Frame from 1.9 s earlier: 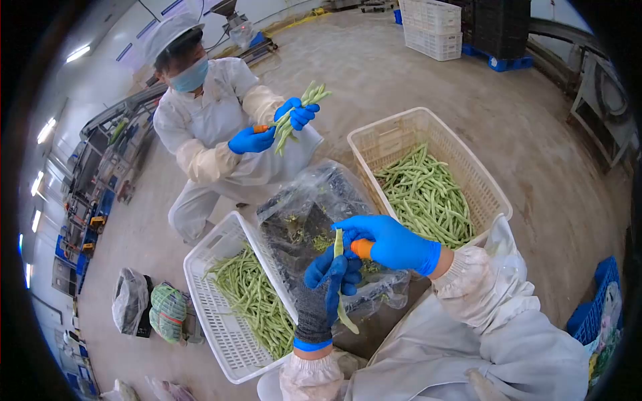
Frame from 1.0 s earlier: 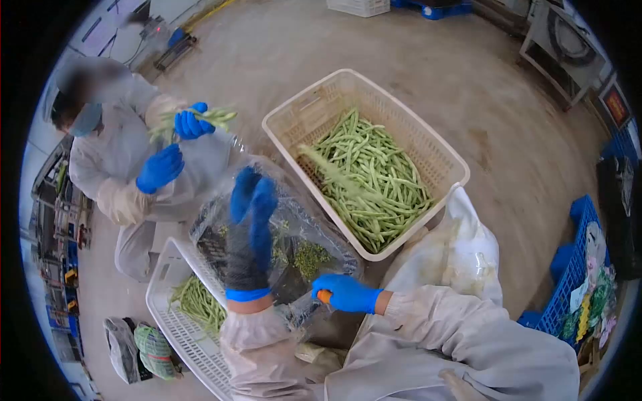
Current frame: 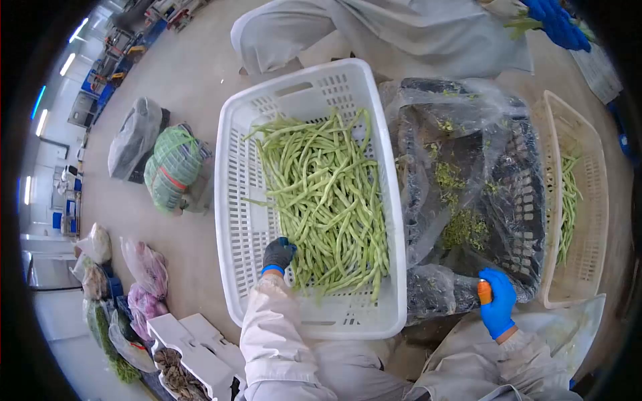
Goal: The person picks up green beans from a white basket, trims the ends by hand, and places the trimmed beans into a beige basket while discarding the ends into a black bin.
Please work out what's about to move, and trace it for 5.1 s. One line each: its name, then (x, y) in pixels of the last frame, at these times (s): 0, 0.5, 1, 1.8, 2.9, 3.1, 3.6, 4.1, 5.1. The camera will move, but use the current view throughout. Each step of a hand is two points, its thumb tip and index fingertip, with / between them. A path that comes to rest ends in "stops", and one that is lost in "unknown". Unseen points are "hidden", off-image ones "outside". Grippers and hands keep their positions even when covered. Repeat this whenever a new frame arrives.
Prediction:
small orange-handled knife: (485, 291) (482, 293) (480, 292) (481, 296) outside outside hidden (567, 382) (553, 394)
bunch of green beans: hidden hidden (306, 247) (268, 233) outside outside outside outside outside
left hand: (293, 246)/(288, 244) (290, 230)/(282, 227) (311, 224)/(316, 227) (290, 253)/(290, 238) outside/(544, 375) outside/(553, 396) outside outside outside
right hand: (483, 285)/(484, 276) (480, 287)/(481, 279) (478, 286)/(479, 280) (480, 292)/(482, 286) outside outside unknown

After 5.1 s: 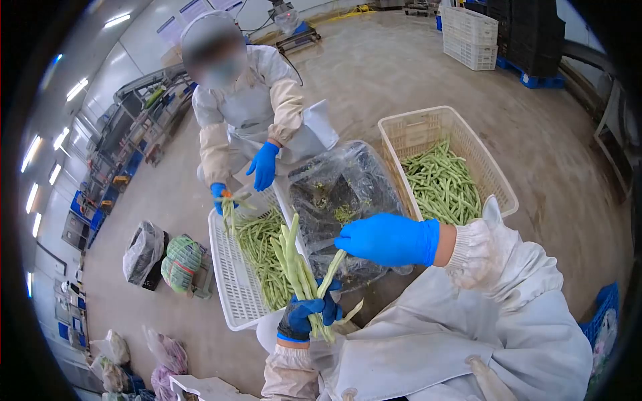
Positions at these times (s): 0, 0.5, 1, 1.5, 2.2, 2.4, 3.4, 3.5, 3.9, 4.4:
small orange-handled knife: (359, 243) (356, 249) (376, 296) (365, 285) (358, 314) (363, 288) (346, 252) (353, 252) (358, 260) (363, 222)
bunch of green beans: (309, 287) (309, 287) (309, 279) (291, 286) (296, 284) (310, 283) (316, 285) (321, 283) stops
left hand: (319, 304)/(335, 285) (320, 298)/(332, 277) (324, 276)/(327, 268) (286, 273)/(285, 264) (294, 274)/(302, 264) (315, 280)/(323, 270) (323, 296)/(338, 280) (331, 295)/(341, 282) (341, 293)/(344, 282) (336, 295)/(341, 282)
right hand: (359, 250)/(341, 246) (343, 249)/(335, 249) (378, 291)/(377, 291) (361, 286)/(353, 277) (364, 311)/(358, 310) (359, 286)/(353, 284) (338, 253)/(325, 249) (349, 255)/(341, 255) (363, 259)/(357, 258) (360, 218)/(341, 205)

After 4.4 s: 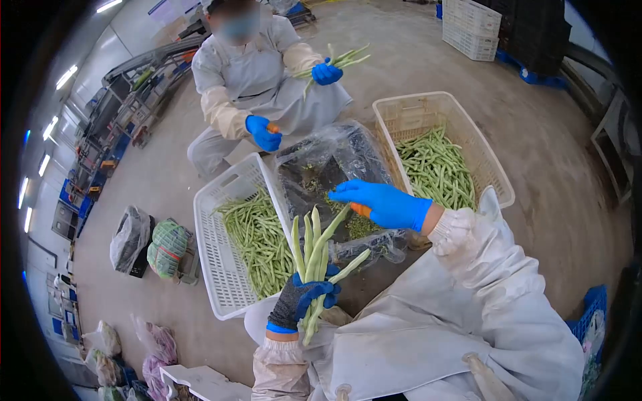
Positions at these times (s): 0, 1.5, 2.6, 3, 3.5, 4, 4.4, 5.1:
small orange-handled knife: (359, 209) (365, 192) (351, 216) (350, 224) (360, 228) (368, 232) (338, 277) (352, 213)
bunch of green beans: (317, 273) (325, 279) (332, 274) (335, 278) (335, 282) (304, 262) (290, 259) (319, 260)
left hand: (329, 286)/(333, 271) (339, 293)/(342, 279) (347, 287)/(348, 273) (348, 290)/(349, 277) (348, 291)/(351, 279) (309, 256)/(317, 248) (304, 250)/(308, 242) (328, 259)/(335, 258)
right hand: (356, 204)/(335, 189) (361, 199)/(352, 192) (356, 211)/(353, 209) (348, 224)/(331, 216) (353, 227)/(347, 223) (367, 230)/(357, 219) (333, 274)/(329, 270) (349, 212)/(348, 208)

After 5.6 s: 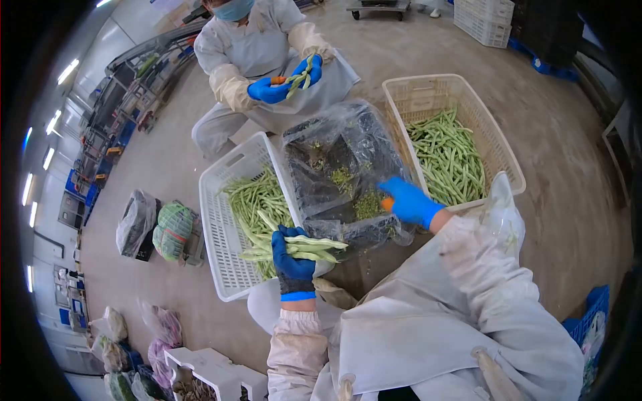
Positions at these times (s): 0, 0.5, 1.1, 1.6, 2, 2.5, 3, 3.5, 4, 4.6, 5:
small orange-handled knife: (387, 204) (356, 246) (347, 240) (338, 234) (361, 196) (362, 230) (394, 176) (336, 244) (341, 242) (338, 240) (342, 234)
bunch of green beans: (291, 247) (291, 245) (285, 242) (282, 245) (283, 247) (283, 249) (268, 245) (280, 238) (284, 238) (271, 232) (272, 232)
left hand: (276, 234)/(283, 229) (272, 236)/(278, 226) (275, 233)/(277, 218) (264, 243)/(265, 217) (264, 246)/(267, 221) (261, 245)/(266, 222) (246, 239)/(245, 222) (256, 234)/(258, 218) (263, 232)/(268, 221) (252, 222)/(261, 213) (260, 222)/(274, 212)
right hand: (383, 200)/(380, 188) (345, 247)/(332, 241) (344, 248)/(334, 242) (331, 230)/(318, 218) (358, 188)/(344, 169) (358, 233)/(345, 232) (386, 172)/(381, 163) (330, 244)/(326, 242) (338, 241)/(333, 240) (332, 245)/(319, 229) (324, 238)/(322, 231)

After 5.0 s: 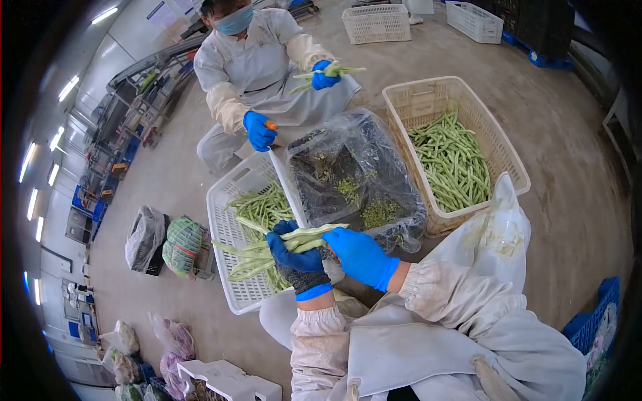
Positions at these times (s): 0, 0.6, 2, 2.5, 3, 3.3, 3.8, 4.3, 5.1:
small orange-handled knife: (350, 247) (356, 238) (371, 229) (355, 231) (355, 232) (355, 232) (358, 231) (349, 174) (383, 213)
bunch of green beans: (281, 247) (298, 231) hidden hidden hidden hidden hidden hidden hidden
bunch of green beans: hidden hidden hidden hidden (288, 279) (272, 279) (221, 255) (287, 234) (331, 262)
left hand: (268, 238)/(282, 227) (291, 221)/(298, 211) (254, 280)/(254, 274) (288, 279)/(266, 274) (287, 273)/(288, 271) (273, 267)/(275, 267) (228, 254)/(227, 245) (286, 250)/(301, 221) (337, 276)/(347, 253)
right hand: (332, 250)/(330, 244) (348, 228)/(332, 206) (366, 230)/(361, 219) (354, 231)/(348, 220) (354, 232)/(348, 222) (353, 232)/(349, 223) (354, 231)/(353, 225) (342, 168)/(330, 142) (381, 217)/(370, 214)

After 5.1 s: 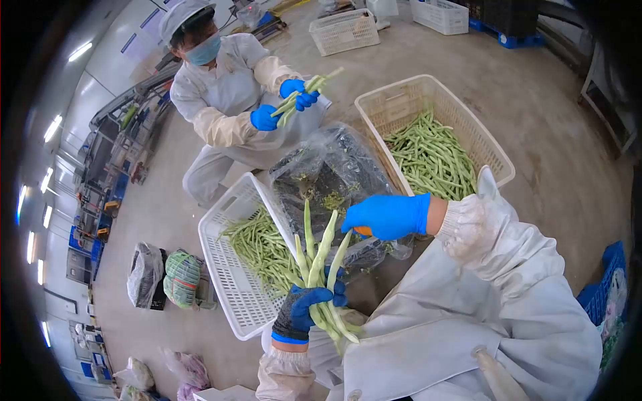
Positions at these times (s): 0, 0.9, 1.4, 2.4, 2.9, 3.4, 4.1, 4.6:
small orange-handled knife: (362, 230) (355, 214) (380, 182) (371, 189) (359, 218) (346, 251) (348, 262) (345, 246)
bunch of green beans: (319, 284) (304, 259) (311, 261) (316, 266) (326, 270) (316, 281) (317, 285) (321, 285)
left hand: (326, 296)/(334, 272) (316, 280)/(315, 264) (325, 280)/(317, 270) (322, 283)/(312, 274) (334, 286)/(319, 269) (323, 289)/(313, 261) (326, 294)/(320, 264) (331, 295)/(322, 267)
right hand: (360, 234)/(350, 233) (352, 216)/(335, 210) (371, 184)/(364, 174) (368, 181)/(356, 166) (341, 242)/(330, 242) (345, 253)/(327, 251) (351, 263)/(336, 260) (346, 250)/(343, 250)

